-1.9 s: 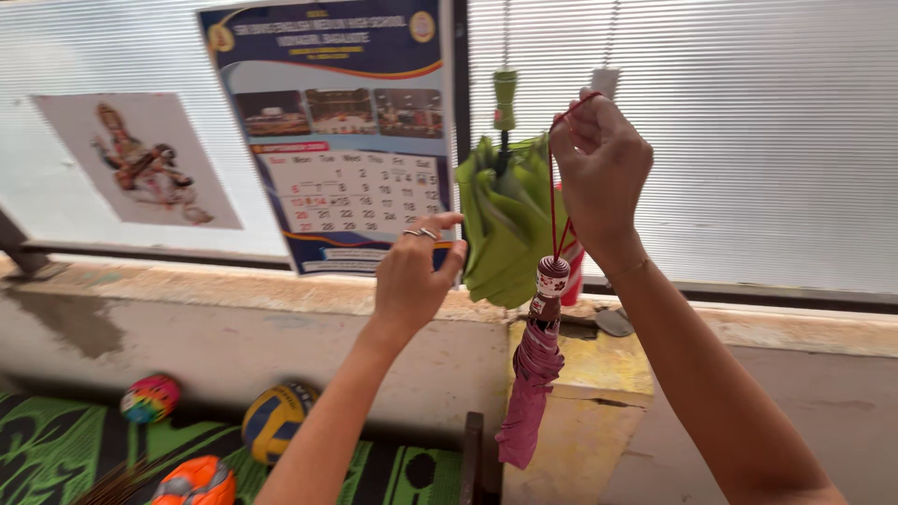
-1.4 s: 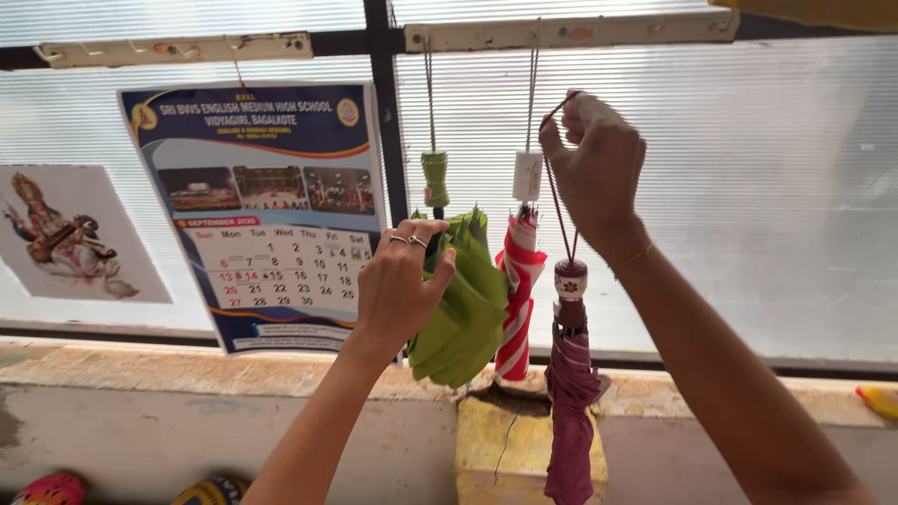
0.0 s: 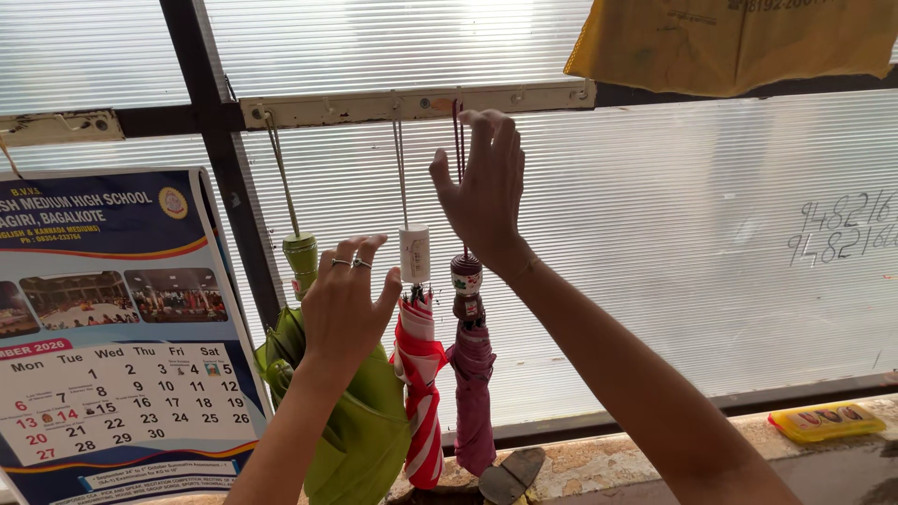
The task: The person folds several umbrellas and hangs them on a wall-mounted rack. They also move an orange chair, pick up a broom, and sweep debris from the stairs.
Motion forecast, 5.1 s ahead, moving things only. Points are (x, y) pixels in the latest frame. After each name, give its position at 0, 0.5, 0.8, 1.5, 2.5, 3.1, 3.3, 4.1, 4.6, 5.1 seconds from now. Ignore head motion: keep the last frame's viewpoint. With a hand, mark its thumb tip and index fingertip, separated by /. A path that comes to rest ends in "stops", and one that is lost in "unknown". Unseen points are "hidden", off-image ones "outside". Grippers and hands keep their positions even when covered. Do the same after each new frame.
left hand: (393, 269)/(378, 240) (385, 319)/(356, 271) (367, 373)/(348, 329) outside outside unknown
right hand: (441, 152)/(463, 120) (385, 316)/(397, 284) (378, 376)/(389, 353) outside outside outside outside outside outside outside

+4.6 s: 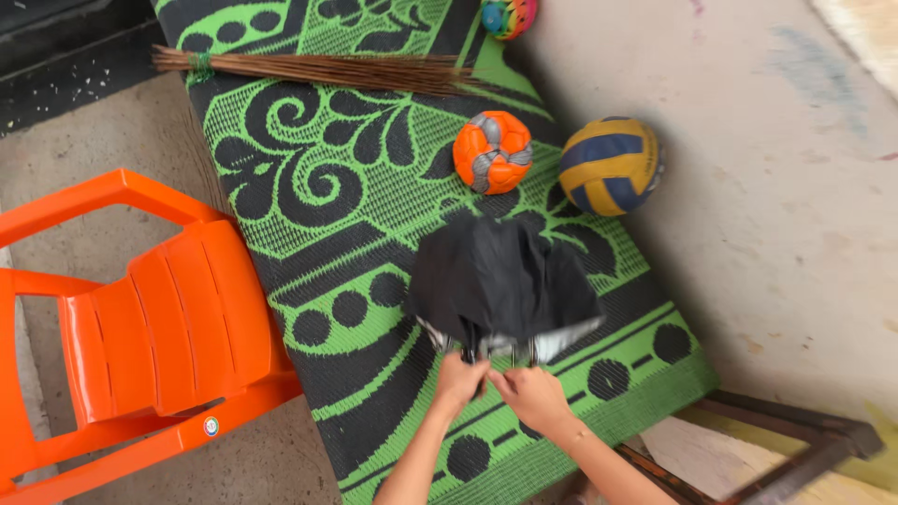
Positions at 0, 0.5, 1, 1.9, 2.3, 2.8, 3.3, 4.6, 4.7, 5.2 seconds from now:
black folding umbrella: (498, 290) (640, 233) (811, 233) (659, 337) (677, 338) (632, 371) (592, 376) (697, 300) (675, 320) (760, 362)
left hand: (487, 365)/(486, 369) (637, 367)/(612, 314) (689, 426)/(650, 391) (584, 264)/(539, 198) (563, 407)/(548, 351) (305, 209)/(295, 186) (316, 222)/(340, 165) (486, 220)/(522, 136) (495, 238)/(536, 157) (581, 225)/(617, 170)
right hand: (494, 381)/(511, 391) (577, 393)/(579, 368) (672, 412)/(690, 390) (652, 411)/(674, 374) (727, 408)/(722, 379) (739, 483)/(743, 421) outside/(669, 467) outside outside outside

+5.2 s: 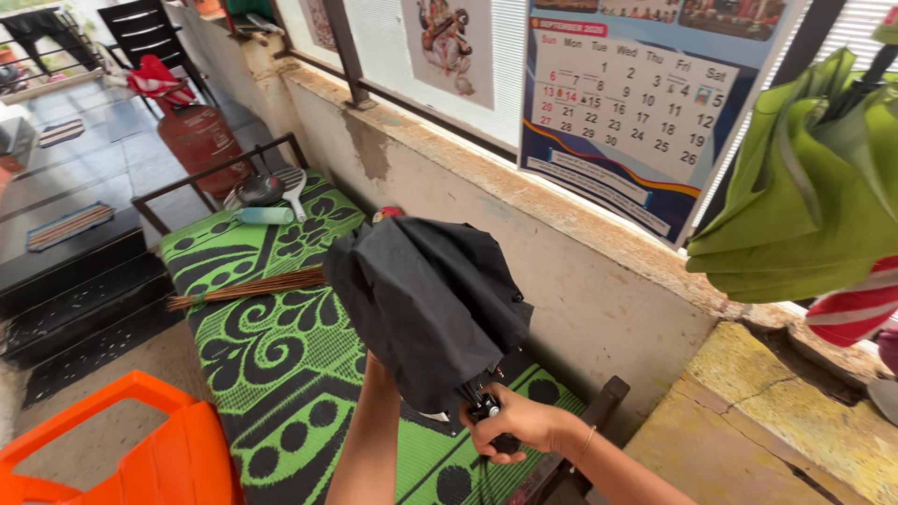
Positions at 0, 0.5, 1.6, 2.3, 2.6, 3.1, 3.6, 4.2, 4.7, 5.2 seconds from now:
black folding umbrella: (429, 317) (475, 313) (495, 306) (486, 312) (505, 316) (502, 322) (495, 294) (483, 299) (495, 307) (507, 321)
left hand: (380, 297)/(397, 273) (416, 296)/(439, 278) (442, 296)/(472, 278) (438, 287)/(467, 278) (472, 296)/(485, 282) (475, 298)/(492, 290) (471, 275)/(483, 272) (461, 284)/(473, 275) (462, 293)/(469, 290) (469, 300)/(485, 293)
right hand: (479, 442)/(480, 430) (527, 418)/(505, 420) (549, 394)/(550, 409) (549, 397)/(550, 387) (571, 392)/(558, 406) (569, 405)/(567, 388) (579, 328)/(588, 308) (567, 339)/(581, 299) (506, 366)/(500, 369) (511, 375)/(506, 378)

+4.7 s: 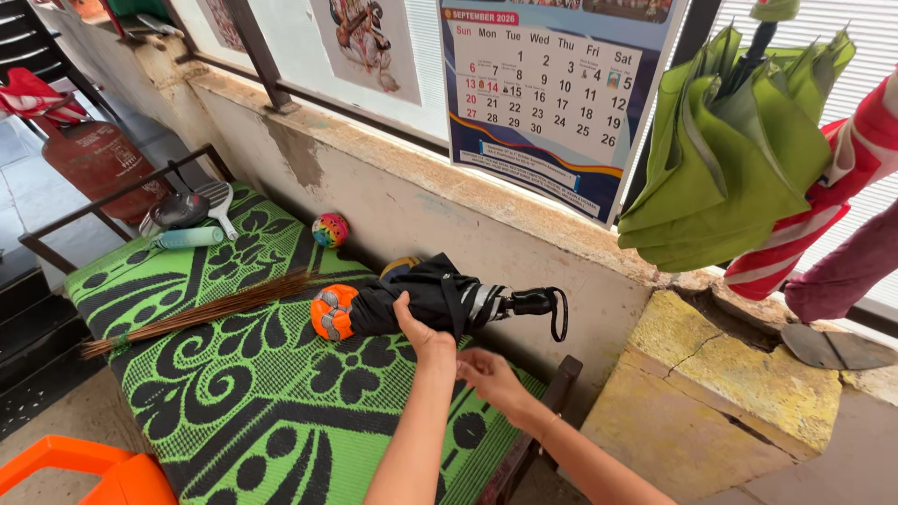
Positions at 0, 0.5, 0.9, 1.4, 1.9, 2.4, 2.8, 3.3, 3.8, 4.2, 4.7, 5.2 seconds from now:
black folding umbrella: (439, 303) (453, 315) (469, 361) (466, 389) (455, 380) (449, 386) (481, 396) (486, 399) (484, 412) (477, 430) (450, 352) (527, 323)
left hand: (404, 294)/(413, 289) (410, 301)/(427, 290) (423, 319)/(447, 316) (435, 341)/(453, 339) (445, 347)/(444, 347) (438, 359)/(438, 390) (461, 341)/(464, 351) (485, 346)/(486, 356) (488, 369)/(485, 373) (477, 389)/(477, 402) (393, 321)/(404, 317) (474, 285)/(483, 290)
right hand: (457, 362)/(453, 364) (465, 368)/(461, 372) (505, 314)/(495, 303) (490, 355)/(493, 347) (488, 388)/(511, 394) (471, 409)/(480, 406) (492, 393)/(487, 383) (496, 407)/(496, 401) (487, 440)/(490, 431) (480, 457)/(492, 434) (571, 401)/(568, 396) (702, 350)/(749, 381)

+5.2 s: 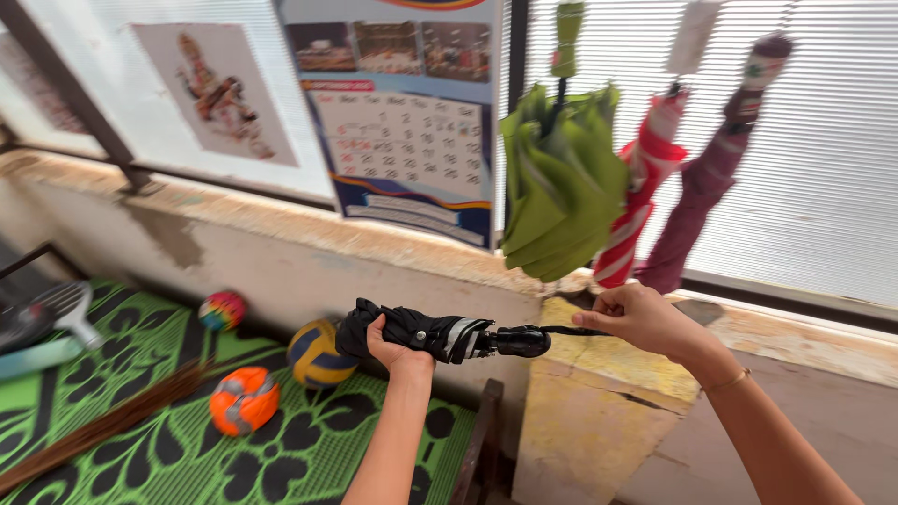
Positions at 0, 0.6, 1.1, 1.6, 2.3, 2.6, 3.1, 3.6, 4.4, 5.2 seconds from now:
black folding umbrella: (435, 337) (472, 310) (497, 301) (579, 285) (825, 281) outside outside outside outside hidden
left hand: (381, 315)/(391, 318) (417, 290)/(426, 289) (434, 279)/(457, 271) (517, 274)/(558, 275) (845, 114)/(835, 53) outside outside outside (626, 173)/(628, 129) (294, 431)/(259, 407)
right hand: (575, 319)/(614, 333) (650, 341)/(655, 343) (737, 277)/(723, 304) (790, 194)/(769, 158) outside outside outside outside (664, 126)/(689, 92) (310, 404)/(301, 378)

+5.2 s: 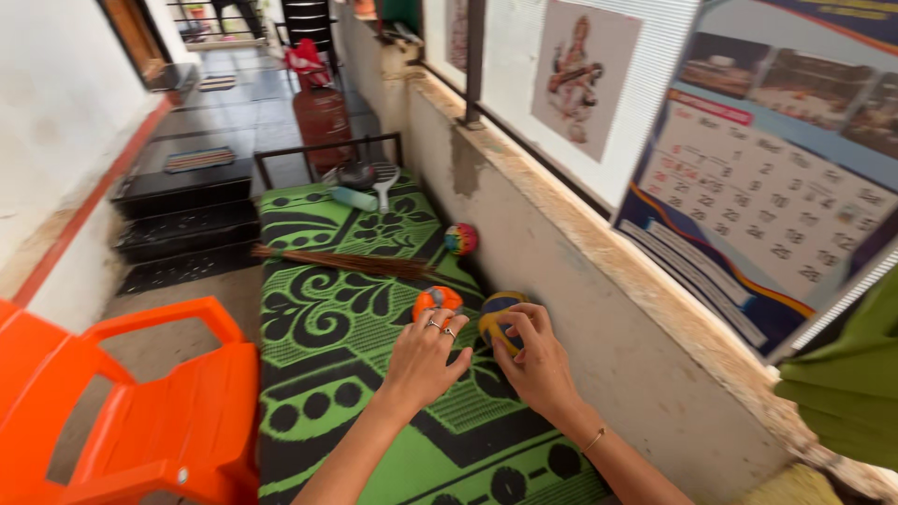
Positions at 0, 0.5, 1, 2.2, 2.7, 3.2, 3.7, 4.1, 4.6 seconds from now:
left hand: (468, 352)/(459, 319) (288, 422)/(280, 388) (225, 432)/(207, 404) (145, 404)/(140, 379) (62, 404)/(57, 383) outside outside outside outside
right hand: (494, 341)/(500, 320) (288, 402)/(291, 378) (241, 387)/(245, 372) (188, 394)/(195, 380) (79, 405)/(81, 385) (38, 391)/(46, 370) outside outside outside

